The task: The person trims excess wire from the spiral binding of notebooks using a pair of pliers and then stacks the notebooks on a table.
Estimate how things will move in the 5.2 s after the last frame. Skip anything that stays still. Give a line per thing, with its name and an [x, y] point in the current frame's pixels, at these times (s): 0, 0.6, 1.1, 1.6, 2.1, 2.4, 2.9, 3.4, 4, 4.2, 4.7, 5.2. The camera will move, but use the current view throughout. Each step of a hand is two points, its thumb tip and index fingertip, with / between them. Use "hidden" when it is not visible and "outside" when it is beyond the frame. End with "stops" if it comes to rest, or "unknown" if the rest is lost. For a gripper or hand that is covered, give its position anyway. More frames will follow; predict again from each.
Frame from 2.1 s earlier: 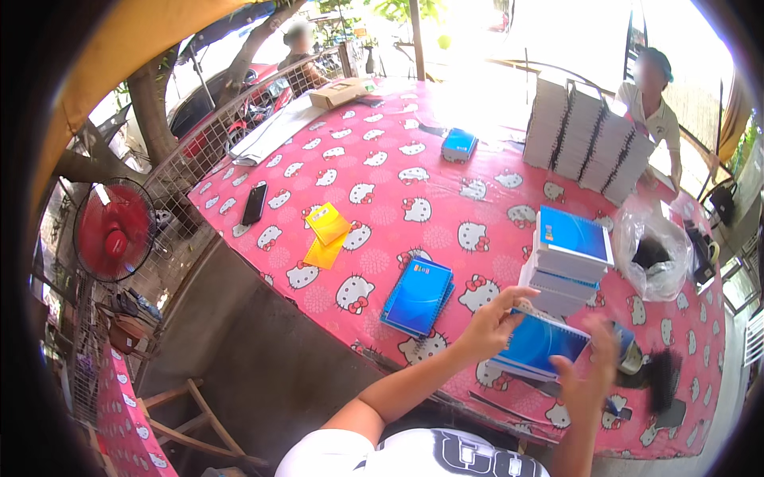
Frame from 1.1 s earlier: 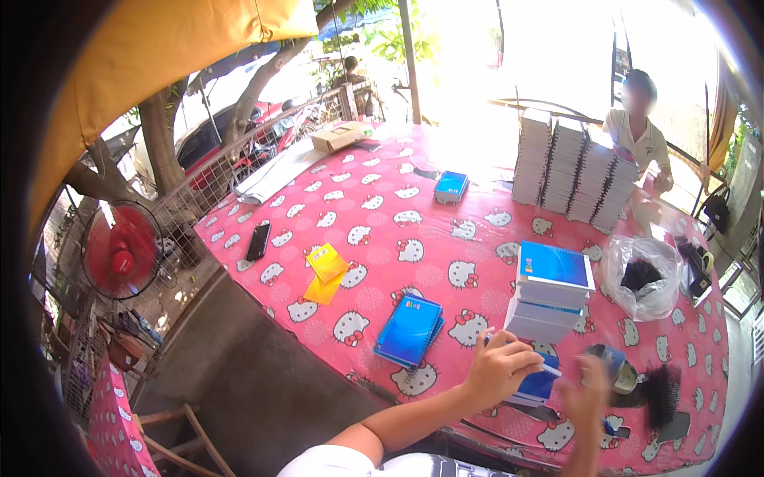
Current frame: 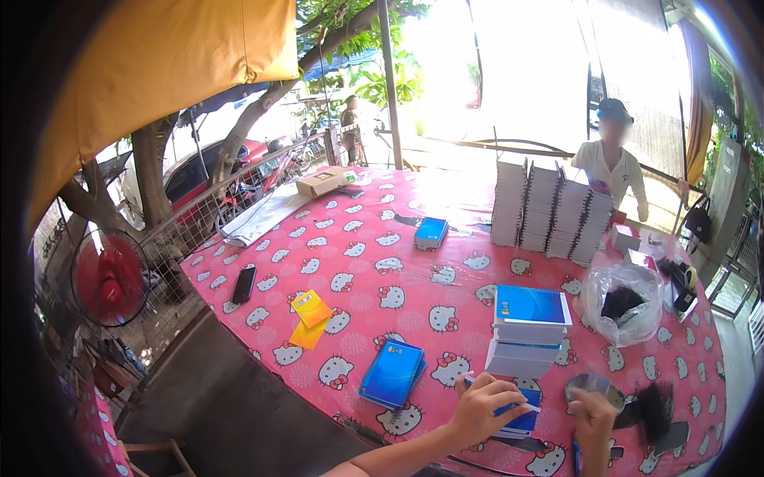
blue slide sandal: [594, 390] [594, 390] [594, 390] [594, 390] [594, 390] [594, 390] [594, 393] [597, 371] [548, 369] [545, 366] [580, 396] [580, 396]
blue-handled pliers: [577, 453] [577, 453] [577, 453] [577, 453] [577, 453] [577, 453] [577, 453] [577, 453] [577, 453] [577, 453] [577, 453] [534, 434]
blue notebook: [511, 402] [515, 406] [518, 402] [512, 403] [515, 403] [512, 405] [517, 406] [527, 403] [514, 406] [517, 404] [507, 391] [506, 400]
black spiral coil: [579, 391] [551, 407] [552, 405] [544, 403] [545, 401] [539, 400] [540, 410] [551, 404] [536, 402] [531, 402] [531, 385] [527, 402]
left hand: [526, 409]/[522, 400] [530, 409]/[526, 400] [531, 407]/[529, 394] [516, 406]/[528, 398] [514, 402]/[533, 396] [512, 407]/[529, 400] [525, 409]/[526, 395] [536, 408]/[533, 393] [502, 396]/[504, 371] [497, 393]/[500, 368] [510, 391]/[509, 381] [510, 429]/[510, 420]
right hand: [572, 405]/[578, 391] [543, 412]/[544, 401] [543, 414]/[544, 403] [536, 410]/[546, 402] [536, 404]/[543, 399] [535, 405]/[541, 404] [599, 412]/[616, 390] [586, 393]/[590, 370] [563, 385]/[563, 364] [562, 376]/[564, 356] [585, 422]/[607, 401] [525, 460]/[540, 437]

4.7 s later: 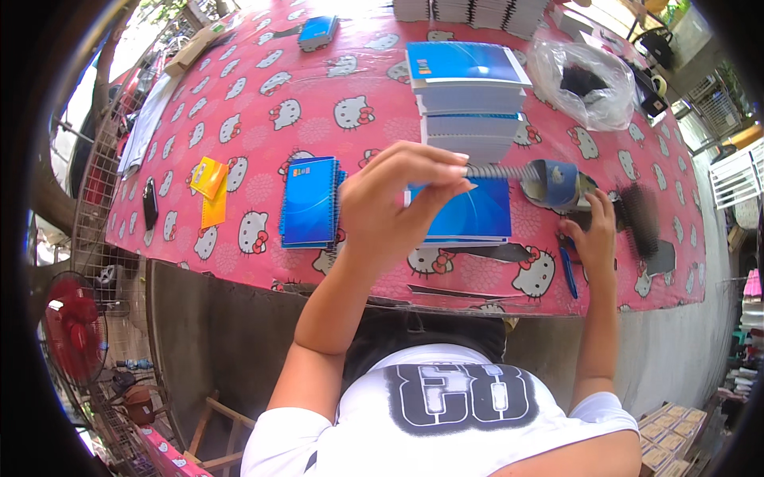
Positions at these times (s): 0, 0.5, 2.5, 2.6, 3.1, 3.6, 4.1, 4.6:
blue-handled pliers: [567, 260] [516, 265] [560, 233] stops
blue notebook: [460, 186] [461, 199] [305, 196] stops
blue notebook: [468, 215] [468, 215] [468, 215] [468, 215] [468, 215] [468, 215] [446, 204] [456, 194]
black spiral coil: [495, 172] [494, 198] hidden hidden hidden hidden hidden hidden
left hand: [463, 186]/[458, 169] [480, 242]/[477, 230] [331, 150]/[338, 91] [536, 184]/[550, 91] outside/[350, 367] [319, 263]/[327, 219] [343, 261]/[348, 220] [423, 187]/[419, 160]
right hand: [567, 220]/[590, 195] [511, 284]/[523, 249] [554, 340]/[553, 345] [546, 340]/[545, 344] [521, 379]/[522, 378] [430, 241]/[413, 230] [436, 239]/[415, 228] [452, 246]/[437, 215]

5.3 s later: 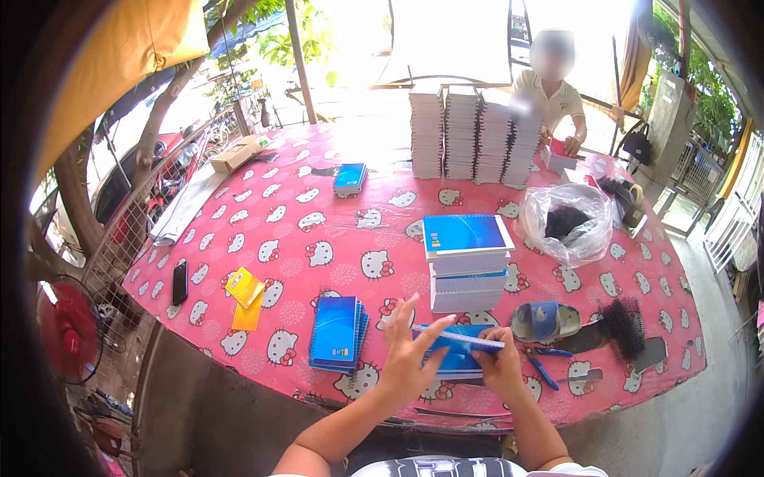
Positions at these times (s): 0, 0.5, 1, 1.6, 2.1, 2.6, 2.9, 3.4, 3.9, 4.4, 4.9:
blue notebook: [460, 342] [470, 342] [471, 340] [465, 343] [466, 336] [465, 339] [468, 332] [472, 334] [463, 337] [463, 343] [481, 343]
black spiral coil: hidden hidden [604, 316] [509, 343] [510, 336] [510, 334] [505, 334] [506, 336] [500, 344] [497, 347] [507, 349]
left hand: [447, 348]/[451, 319] [471, 347]/[473, 338] [481, 349]/[480, 331] [483, 352]/[475, 341] [480, 342]/[488, 329] [480, 342]/[494, 334] [479, 339]/[484, 323] [479, 339]/[479, 316] [473, 351]/[471, 336] [476, 354]/[475, 340] [481, 352]/[483, 333]
right hand: [472, 354]/[485, 342] [599, 335]/[605, 335] [594, 328]/[594, 318] [503, 342]/[505, 332] [501, 338]/[504, 332] [501, 342]/[506, 332] [501, 343]/[504, 329] [505, 344]/[505, 327] [494, 351]/[502, 338] [492, 349]/[498, 347] [558, 332]/[564, 311]

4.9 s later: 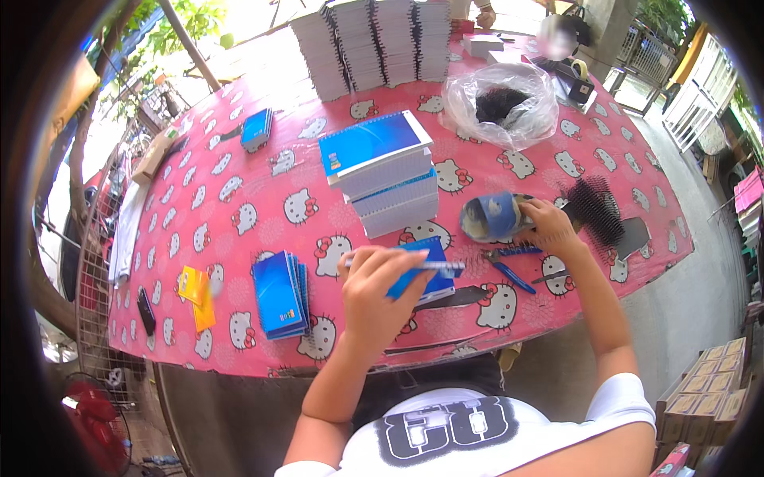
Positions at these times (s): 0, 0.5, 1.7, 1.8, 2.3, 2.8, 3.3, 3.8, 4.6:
blue slide sandal: [499, 217] [547, 221] [495, 197] [493, 209] stops
blue-handled pliers: [507, 264] [507, 264] [507, 264] [507, 264] [452, 313] [509, 270] [513, 275] stops
blue notebook: [412, 272] [422, 266] [414, 271] [380, 267] [392, 266] [314, 276] [288, 293] [273, 296] [273, 296]
blue notebook: [427, 281] [427, 281] [427, 281] [427, 281] [427, 281] [427, 281] [427, 281] [393, 274] [381, 257]
black spiral coil: [456, 266] [457, 263] [426, 256] [398, 232] [416, 260] [313, 261] hidden hidden hidden
left hand: [426, 276]/[420, 255] [441, 271]/[422, 257] [392, 263]/[378, 246] [394, 272]/[379, 263] [419, 301]/[408, 300] [280, 292]/[267, 290] [296, 263]/[289, 242] [287, 288]/[280, 258] [347, 259]/[348, 242]
right hand: [520, 227]/[520, 202] [497, 233]/[490, 212] [519, 217]/[521, 192] [514, 234]/[521, 203] [462, 327]/[459, 293] [504, 290]/[506, 266] [387, 309]/[363, 300] [385, 309]/[372, 300] [396, 275]/[367, 257]

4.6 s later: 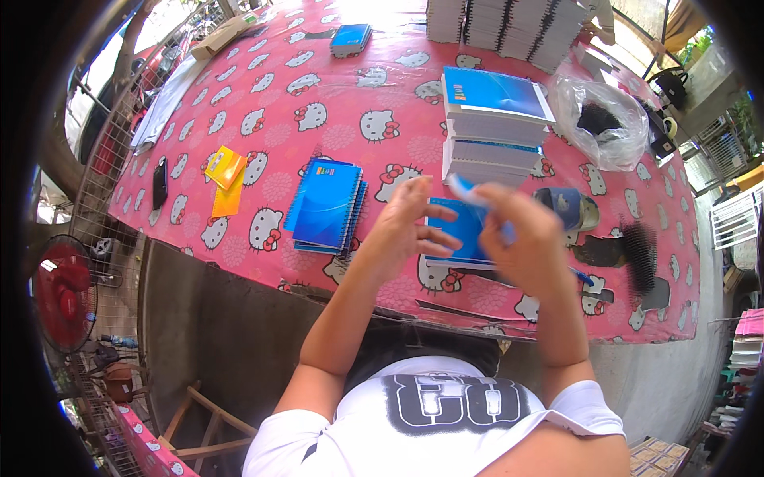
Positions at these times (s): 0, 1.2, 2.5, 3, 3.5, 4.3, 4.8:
blue slide sandal: [567, 209] [567, 209] [567, 209] [569, 194] [543, 205] [544, 206] [568, 207]
blue notebook: [480, 205] [526, 231] [503, 233] [509, 239] [504, 243] [494, 239] [477, 216]
black spiral coil: hidden hidden [538, 241] [536, 240] [522, 241] [514, 232] [508, 204]
left hand: [435, 193]/[432, 177] [507, 233]/[504, 220] [503, 237]/[501, 223] [513, 246]/[513, 226] [505, 237]/[505, 204] [475, 220]/[463, 189] [483, 227]/[484, 214]
right hand: [478, 230]/[463, 199] [629, 244]/[632, 242] [526, 238]/[532, 228] [583, 227]/[591, 205] [558, 221]/[563, 199] [534, 215]/[543, 194] [572, 252]/[590, 228]

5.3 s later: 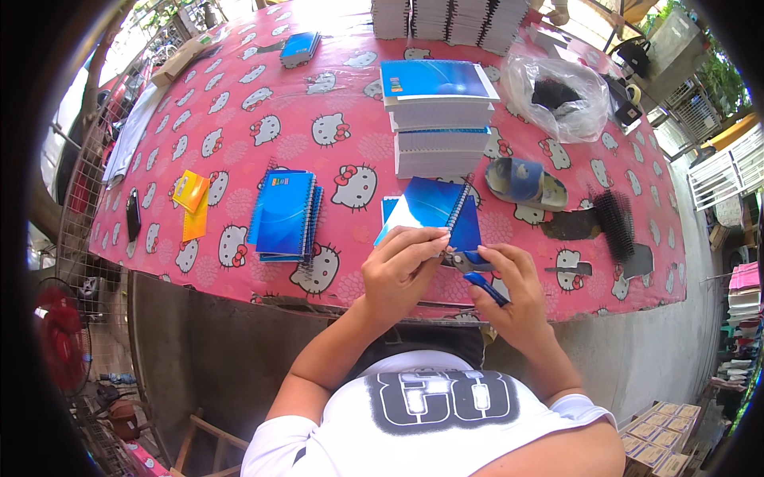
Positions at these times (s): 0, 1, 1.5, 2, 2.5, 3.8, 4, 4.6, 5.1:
blue-handled pliers: [475, 270] [550, 268] stops
blue notebook: [427, 215] [283, 211] stops
blue notebook: [466, 229] [466, 229] [447, 220] [441, 221] [467, 184] [435, 214] [433, 216] [439, 221] [437, 222]
black spiral coil: [457, 209] [260, 205] stops
black spiral coil: hidden hidden hidden hidden hidden hidden [599, 197] [500, 225] [493, 223]
left hand: [439, 250]/[444, 239] [277, 218]/[259, 205] [345, 233]/[334, 211] [399, 247]/[393, 233] [385, 239]/[366, 206] [454, 220]/[458, 208] [456, 221]/[459, 209] [469, 227]/[463, 216] [461, 227]/[451, 214]
right hand: [476, 290]/[486, 254] [410, 257]/[386, 243] [411, 254]/[388, 240] [406, 251]/[389, 234] [442, 214]/[427, 191] [607, 223]/[612, 215] [588, 212]/[583, 191] [494, 231]/[490, 218] [478, 225]/[487, 212]

